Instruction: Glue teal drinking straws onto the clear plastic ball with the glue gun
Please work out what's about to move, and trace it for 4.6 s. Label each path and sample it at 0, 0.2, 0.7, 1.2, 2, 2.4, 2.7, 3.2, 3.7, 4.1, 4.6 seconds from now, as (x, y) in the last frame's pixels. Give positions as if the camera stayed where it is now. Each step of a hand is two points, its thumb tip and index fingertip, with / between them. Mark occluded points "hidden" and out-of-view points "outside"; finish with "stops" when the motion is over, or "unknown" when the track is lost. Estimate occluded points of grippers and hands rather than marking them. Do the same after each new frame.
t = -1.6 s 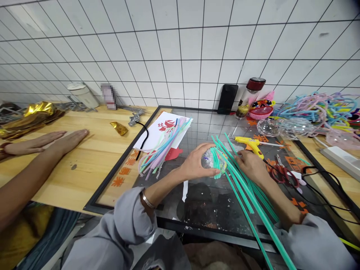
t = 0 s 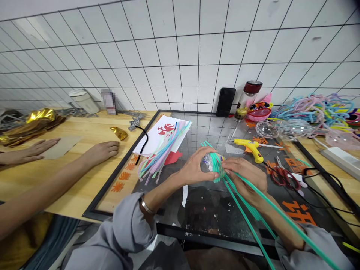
long teal straw: (270, 205) (271, 205) (273, 207) (272, 209) (265, 212) (269, 214) (268, 214) (253, 213) (167, 111) (175, 110) (196, 113)
left hand: (218, 176)/(218, 153) (218, 177)/(218, 153) (218, 177)/(219, 156) (219, 177)/(220, 158) (218, 180)/(217, 152) (219, 179)/(220, 158) (219, 194)/(220, 157) (216, 181)/(216, 153) (210, 166)/(209, 147) (206, 156)/(212, 146) (205, 151)/(216, 158)
right hand: (227, 170)/(220, 169) (227, 170)/(221, 168) (227, 172)/(220, 169) (227, 172)/(220, 170) (225, 175)/(218, 173) (225, 173)/(219, 172) (225, 173)/(219, 171) (225, 172)/(222, 163) (243, 162)/(232, 165) (231, 173)/(223, 166) (227, 175)/(213, 171)

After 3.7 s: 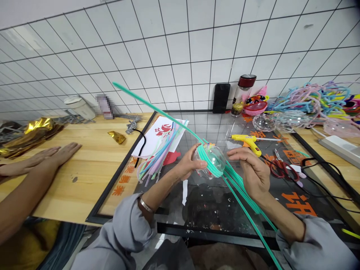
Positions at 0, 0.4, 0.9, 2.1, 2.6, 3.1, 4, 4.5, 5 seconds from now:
clear plastic ball with teal bands: (210, 161) (206, 158) (207, 162) (204, 158) (208, 161) (202, 155) (205, 156) stops
long teal straw: (160, 112) (169, 110) (190, 112) (187, 118) (182, 107) (172, 114) (169, 113) (169, 107) (169, 105)
left hand: (207, 164)/(206, 145) (202, 154)/(208, 143) (201, 149)/(213, 155) (193, 140)/(211, 149) (207, 160)/(207, 145) (190, 142)/(207, 141) (198, 146)/(208, 142) (203, 149)/(205, 144) (203, 150)/(205, 143)
right hand: (240, 158)/(229, 161) (228, 169)/(219, 163) (225, 171)/(210, 168) (221, 181)/(208, 179) (233, 169)/(221, 165) (231, 160)/(230, 153) (218, 171)/(217, 167) stops

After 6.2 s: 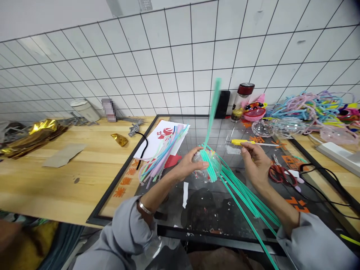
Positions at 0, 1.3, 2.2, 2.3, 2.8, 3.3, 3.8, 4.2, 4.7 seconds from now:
long teal straw: (212, 114) (242, 169) (222, 172) (220, 177) (220, 179) (223, 184) (226, 187) stops
yellow hot glue gun: (245, 144) (246, 144) (233, 149) stops
left hand: (209, 164)/(206, 150) (210, 175)/(210, 155) stops
right hand: (242, 151)/(239, 146) (241, 147)/(252, 148) (230, 155)/(237, 152) (230, 156)/(237, 153) (230, 155)/(237, 155) (231, 157)/(238, 157) (232, 157)/(238, 160) stops

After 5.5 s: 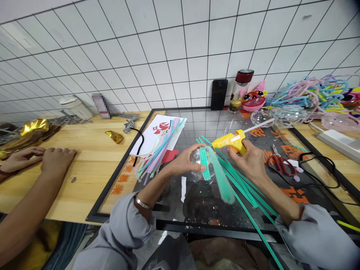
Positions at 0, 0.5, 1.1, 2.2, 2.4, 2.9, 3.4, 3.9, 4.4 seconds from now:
long teal straw: (220, 174) (214, 161) (224, 176) (218, 171) (221, 164) (227, 164) (233, 174) (232, 169) (225, 153)

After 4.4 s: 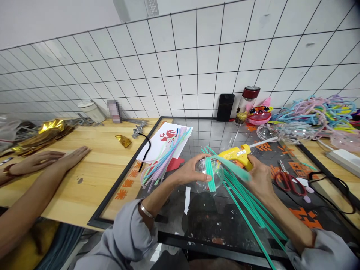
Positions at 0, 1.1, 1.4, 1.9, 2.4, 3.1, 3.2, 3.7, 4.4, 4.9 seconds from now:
long teal straw: (231, 166) (222, 174) (218, 162) (224, 191) (228, 198) (232, 208) (233, 209) (235, 204) (238, 203) (237, 198)

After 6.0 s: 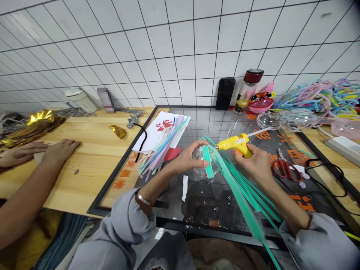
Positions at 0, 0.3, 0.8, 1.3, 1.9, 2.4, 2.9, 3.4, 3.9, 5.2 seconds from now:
long teal straw: (237, 194) (234, 191) (235, 191) (257, 195) (259, 204) (255, 205) (255, 207) (256, 208) (258, 208) (245, 211)
yellow hot glue gun: (236, 143) (240, 143) (244, 143) (247, 144) stops
left hand: (209, 165)/(209, 147) (209, 165)/(208, 148) (209, 164)/(208, 147) (210, 167)/(210, 148) (210, 166)/(210, 148) (209, 166)/(210, 149) (210, 164)/(210, 147) (212, 163)/(212, 149) (211, 162)/(214, 149) (212, 174)/(213, 149)
right hand: (235, 151)/(244, 157) (238, 146)/(245, 153) (240, 143)/(251, 142) (224, 159)/(214, 156) (222, 168)/(218, 166) (220, 170)/(215, 170) (219, 171)/(214, 170) stops

